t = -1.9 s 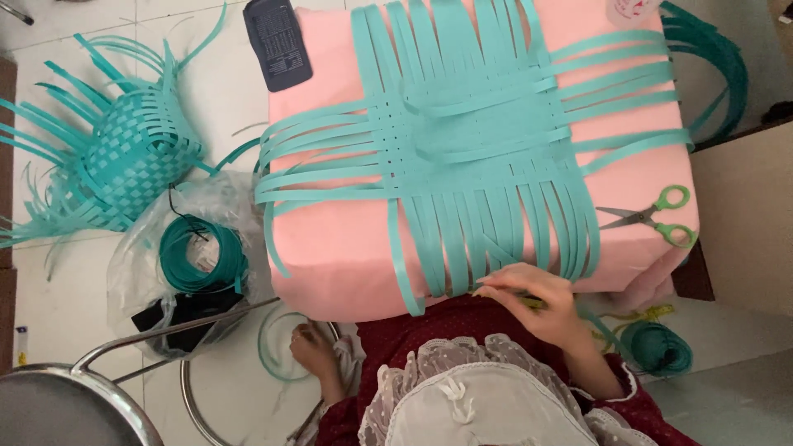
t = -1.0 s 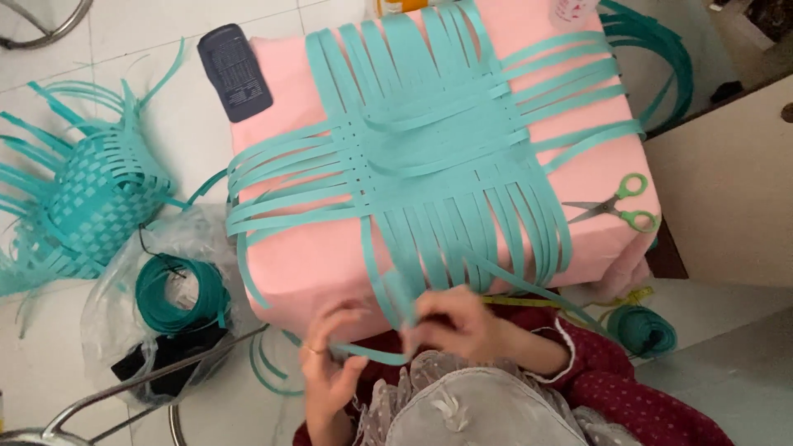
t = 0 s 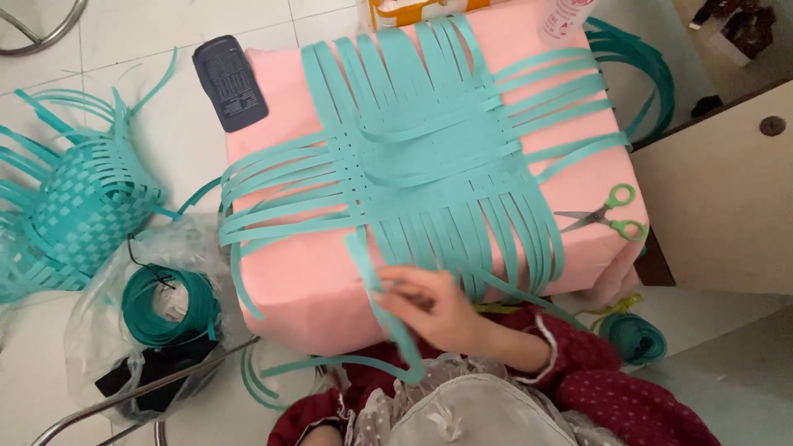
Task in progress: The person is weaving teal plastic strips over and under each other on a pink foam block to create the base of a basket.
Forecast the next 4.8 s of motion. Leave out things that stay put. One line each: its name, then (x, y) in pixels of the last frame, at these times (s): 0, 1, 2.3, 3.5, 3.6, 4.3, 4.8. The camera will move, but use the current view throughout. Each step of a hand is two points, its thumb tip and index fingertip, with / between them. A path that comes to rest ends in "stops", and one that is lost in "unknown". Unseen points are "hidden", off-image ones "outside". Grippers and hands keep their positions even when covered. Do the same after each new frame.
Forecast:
long teal plastic strip: (347, 361) (365, 360) (382, 335) (394, 355) stops
left hand: (310, 427)/(305, 382) (312, 255)/(303, 251) (296, 222)/(302, 228) (290, 196)/(295, 191) (293, 198)/(294, 186) (304, 212)/(292, 197) (291, 240)/(293, 193)
right hand: (382, 300)/(376, 271) (416, 269)/(403, 255) (345, 251)/(342, 205) (346, 264)/(329, 249) stops

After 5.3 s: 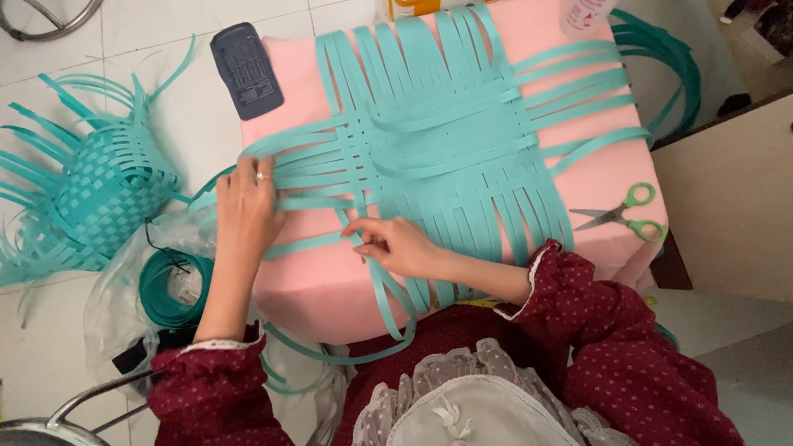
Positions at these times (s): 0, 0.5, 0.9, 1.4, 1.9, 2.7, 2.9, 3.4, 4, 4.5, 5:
long teal plastic strip: (404, 346) (404, 345) (404, 345) (404, 345) (405, 345) (405, 344) (405, 345) (406, 345) (341, 327) (332, 323) (312, 308)
left hand: (263, 190)/(271, 160) (278, 189)/(285, 167) (274, 197)/(287, 165) (275, 201)/(302, 168) (260, 180)/(275, 159) (282, 177)/(283, 157) (284, 177)/(290, 159) (265, 186)/(260, 153) (289, 177)/(282, 163) (299, 186)/(285, 167) (300, 183)/(282, 178)
right hand: (358, 249)/(347, 236) (358, 250)/(348, 235) (358, 249)/(347, 236) (358, 250)/(348, 236) (358, 250)/(348, 236) (358, 251)/(348, 236) (358, 251)/(348, 235) (359, 252)/(348, 241) (312, 207)/(326, 205) (318, 204)/(331, 203) (288, 125)/(325, 118)

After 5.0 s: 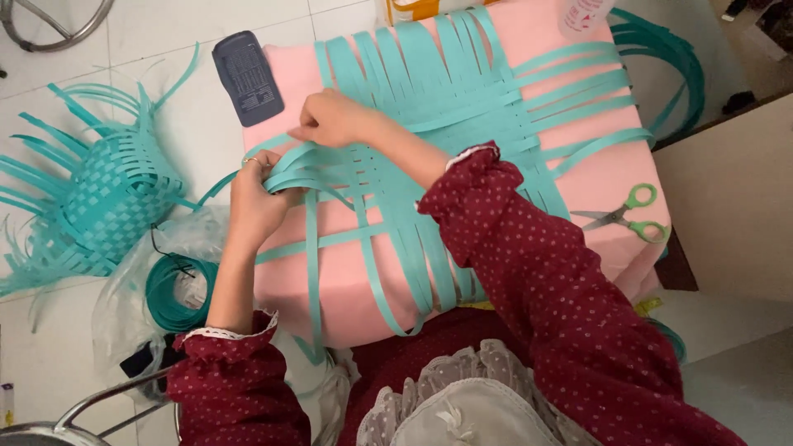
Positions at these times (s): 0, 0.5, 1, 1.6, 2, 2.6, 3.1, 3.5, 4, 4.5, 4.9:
long teal plastic strip: (315, 310) (300, 269) (342, 243) (348, 256) (355, 262) (355, 262) (355, 262) (355, 262) (352, 258) (361, 258) (373, 258)
left hand: (302, 186)/(285, 182) (319, 208)/(260, 159) (355, 312)/(339, 285) (341, 308)/(343, 281) (333, 266)/(288, 179) (355, 266)/(325, 159) (359, 263)/(328, 153) (360, 263)/(327, 145) (317, 183)/(297, 144) stops
right hand: (290, 130)/(326, 123) (299, 70)/(315, 75) (295, 36)/(298, 11) (318, 136)/(306, 118) (311, 139)/(286, 87) (401, 217)/(384, 164) (398, 216)/(381, 166) (380, 223)/(360, 151) (305, 236)/(302, 151) (332, 246)/(320, 155) (352, 264)/(332, 166)

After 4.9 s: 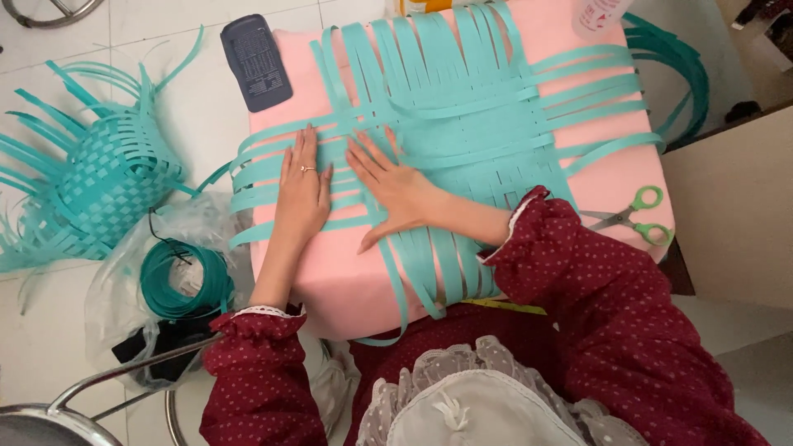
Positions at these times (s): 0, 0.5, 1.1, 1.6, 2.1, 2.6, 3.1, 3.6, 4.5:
right hand: (361, 256)/(344, 155) (355, 226)/(334, 127) (350, 219)/(332, 126) (356, 220)/(337, 124) (375, 219)/(357, 125) (347, 224)/(331, 135) (360, 217)/(349, 132) (325, 196)/(330, 122) (346, 159)/(352, 114)

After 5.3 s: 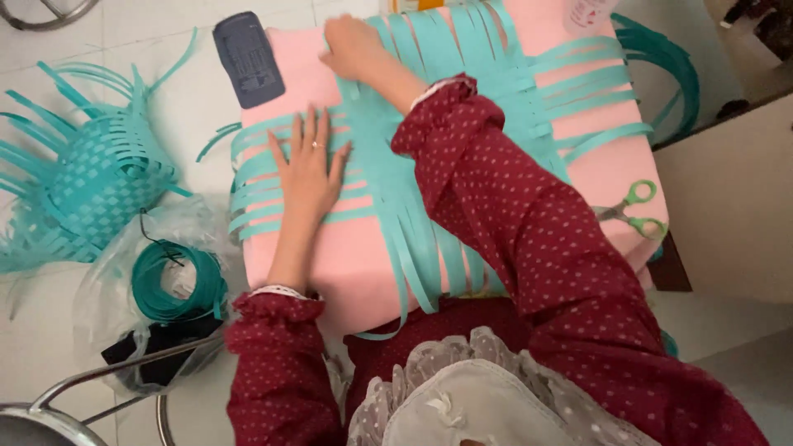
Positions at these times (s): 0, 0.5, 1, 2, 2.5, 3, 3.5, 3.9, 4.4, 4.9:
long teal plastic strip: (388, 235) (379, 221) (360, 190) (363, 178) stops
left hand: (346, 146)/(325, 110) (346, 150)/(323, 113) (346, 148)/(323, 114) (423, 322)/(420, 306) (414, 322)/(423, 322) (412, 335)/(423, 328) (420, 321)/(425, 295) (426, 317)/(428, 294) (409, 308)/(423, 296) (423, 322)/(424, 330)

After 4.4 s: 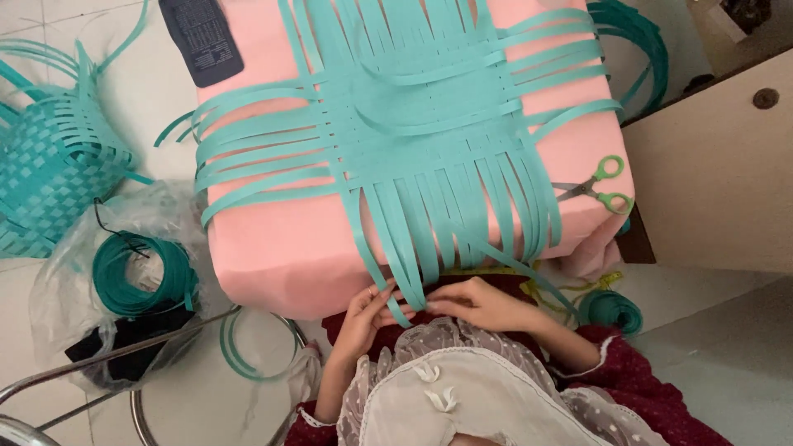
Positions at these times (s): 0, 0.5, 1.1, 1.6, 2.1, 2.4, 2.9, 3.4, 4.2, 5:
long teal plastic strip: (336, 155) (337, 156) (355, 207) (349, 177) (349, 176) (349, 176) (358, 177) stops
flat teal woven basket base: (419, 109) (419, 109) (425, 107) (426, 86) (429, 83) stops
left hand: (389, 291)/(403, 279) (403, 305)/(404, 313) (384, 164)/(383, 121) (394, 133)/(390, 87) (395, 131)/(391, 84) (393, 126)/(391, 80) (398, 120)/(379, 64) (402, 151)/(381, 71) (399, 138)/(379, 64) (400, 140)/(379, 65)
right hand: (432, 302)/(420, 304) (428, 296)/(419, 286) (403, 291)/(416, 295) (401, 271)/(420, 283) (409, 274)/(420, 290) (414, 275)/(422, 286) (413, 268)/(428, 279) (418, 271)/(430, 265) (406, 283)/(409, 282) (401, 275)/(397, 271)

